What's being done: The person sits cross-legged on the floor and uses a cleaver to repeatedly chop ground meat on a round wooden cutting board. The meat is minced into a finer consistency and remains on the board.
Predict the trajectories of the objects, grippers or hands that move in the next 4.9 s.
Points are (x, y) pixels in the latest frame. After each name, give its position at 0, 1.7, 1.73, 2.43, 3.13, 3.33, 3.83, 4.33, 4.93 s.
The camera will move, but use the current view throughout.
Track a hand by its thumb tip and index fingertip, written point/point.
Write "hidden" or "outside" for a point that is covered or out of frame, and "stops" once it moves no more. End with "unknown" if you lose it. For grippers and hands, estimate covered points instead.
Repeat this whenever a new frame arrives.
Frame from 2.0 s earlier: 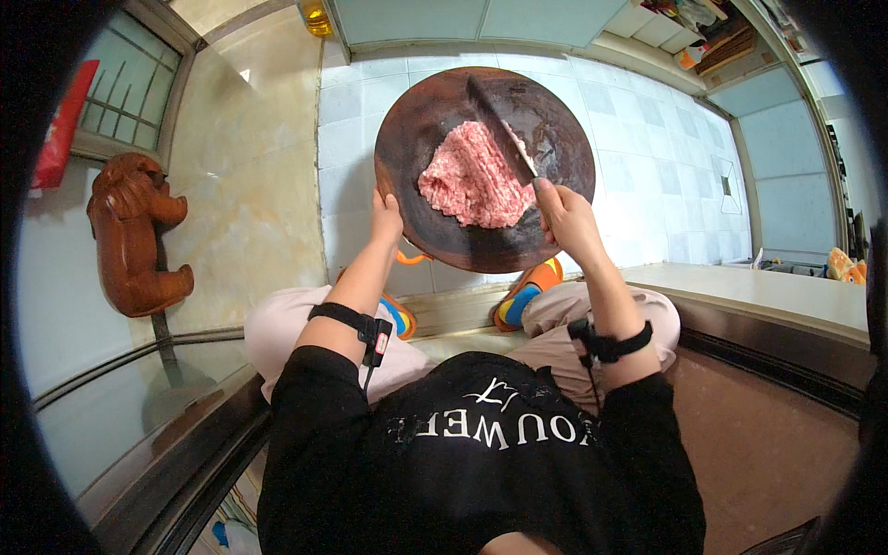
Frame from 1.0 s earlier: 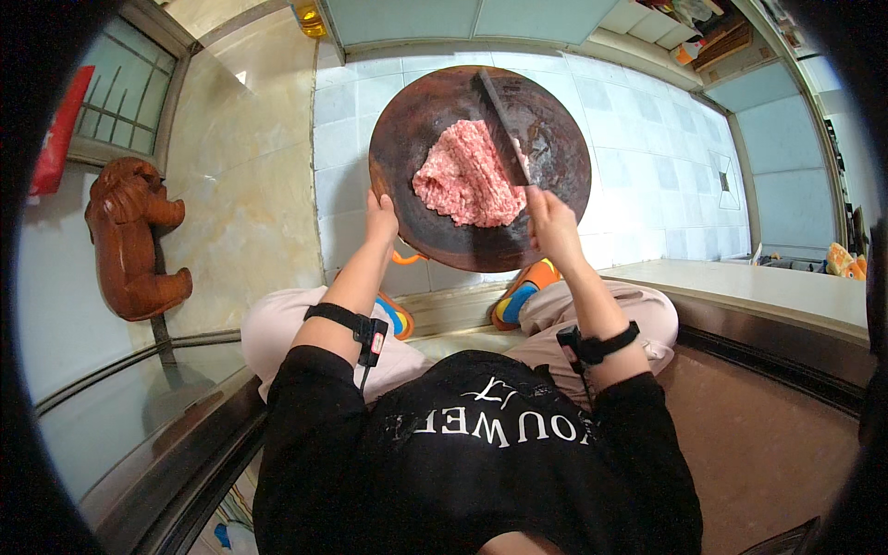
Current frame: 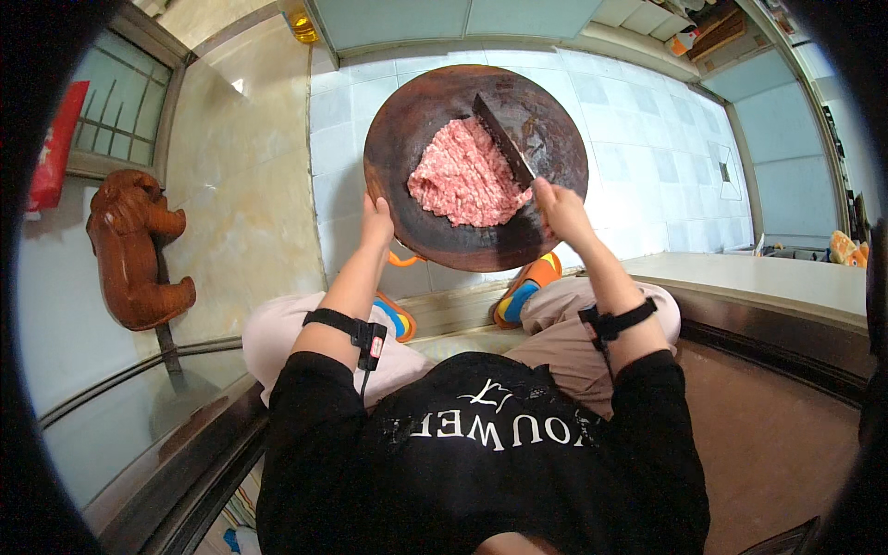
steel cleaver: (506, 144) (517, 144) (515, 147) (526, 143) (515, 135) (516, 135) (513, 144) stops

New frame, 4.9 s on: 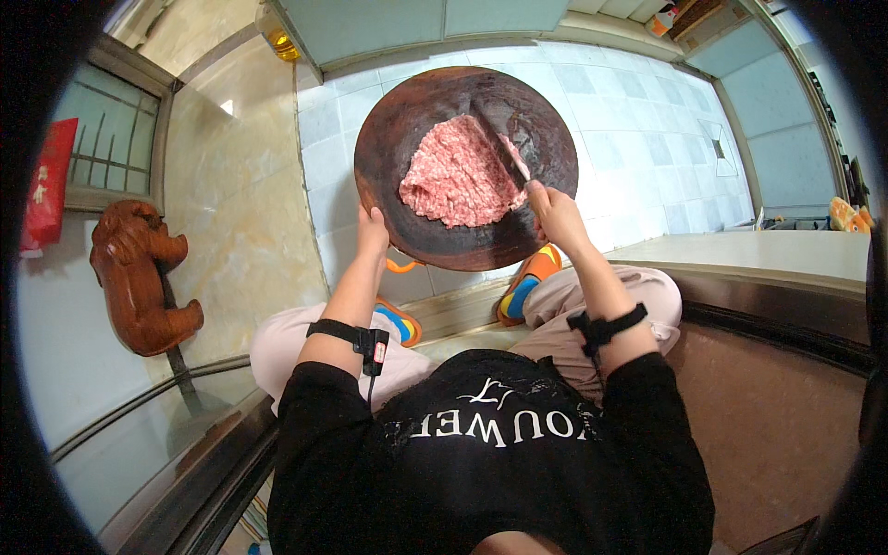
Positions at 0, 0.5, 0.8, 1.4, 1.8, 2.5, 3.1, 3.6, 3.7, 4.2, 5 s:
steel cleaver: (502, 144) (509, 139) (508, 137) (528, 135) (516, 152) (461, 167) (442, 177) (449, 149) (449, 161) stops
right hand: (538, 177)/(538, 207) (540, 184)/(537, 212) (540, 183)/(536, 212) (550, 185)/(548, 214) (548, 184)/(546, 213) (499, 199)/(512, 228) (483, 210)/(495, 231) (487, 197)/(500, 221) (490, 192)/(502, 215) (489, 199)/(507, 219) (494, 209)/(503, 225)

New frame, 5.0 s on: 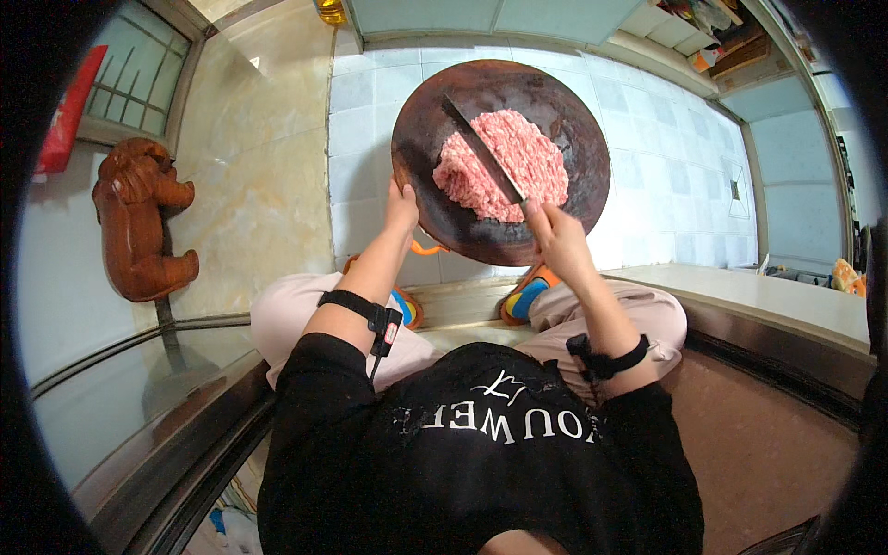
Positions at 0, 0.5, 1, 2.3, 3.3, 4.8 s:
steel cleaver: (486, 155) (475, 172) (475, 167) (491, 161) (464, 223) (545, 179)
right hand: (526, 207)/(530, 225) (518, 209)/(525, 230) (517, 202)/(529, 220) (525, 205)/(531, 221) (492, 269)/(512, 265) (595, 214)/(583, 233)

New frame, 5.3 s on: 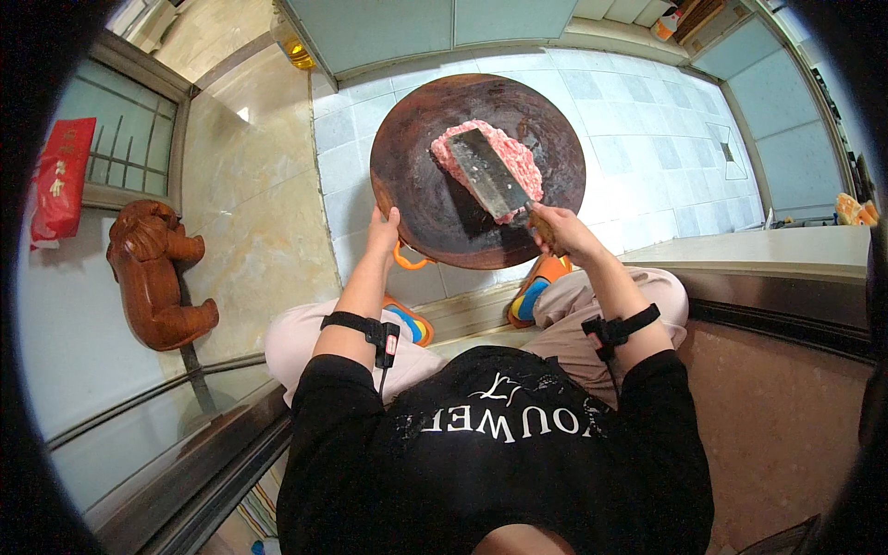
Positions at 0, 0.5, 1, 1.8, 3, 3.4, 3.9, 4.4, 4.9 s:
steel cleaver: (490, 178) (493, 188) (465, 184) (495, 133) (489, 158) (486, 148) (479, 142) (460, 172) (462, 154)
pile of pink ground meat: (497, 157) (481, 169) stops
left hand: (394, 206)/(384, 199) (396, 206)/(383, 200) (394, 206)/(383, 198) (385, 193)/(376, 191) (675, 531)/(693, 513) (500, 228)/(501, 227) (512, 230)/(501, 221) (497, 229)/(486, 230) (497, 224)/(490, 223)
right hand: (535, 202)/(530, 226) (533, 221)/(533, 242) (503, 218)/(505, 236) (514, 203)/(524, 200) (500, 187)/(504, 205) (513, 193)/(506, 218) (519, 208)/(503, 225) (484, 221)/(486, 234) (487, 221)/(489, 234)

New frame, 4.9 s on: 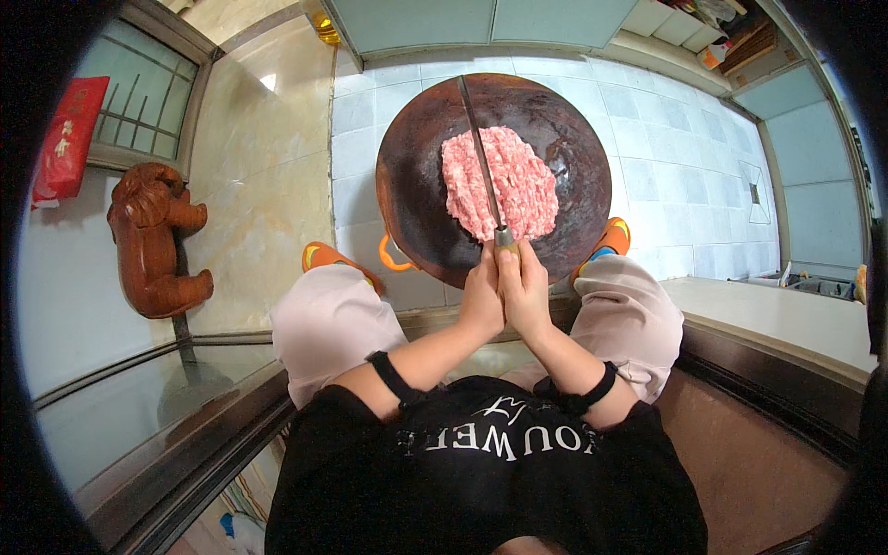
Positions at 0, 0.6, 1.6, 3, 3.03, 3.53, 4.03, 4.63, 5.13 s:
steel cleaver: (483, 164) (484, 166) (482, 170) (500, 164) (502, 158) (497, 164) (490, 174) (502, 166) (492, 169)
right hand: (499, 243)/(500, 254) (501, 243)/(499, 250) (503, 232)/(502, 243) (516, 233)/(512, 242) (515, 234)/(511, 243) (513, 232)/(510, 241) (514, 234)/(511, 240) (519, 231)/(513, 246) (514, 232)/(509, 240)

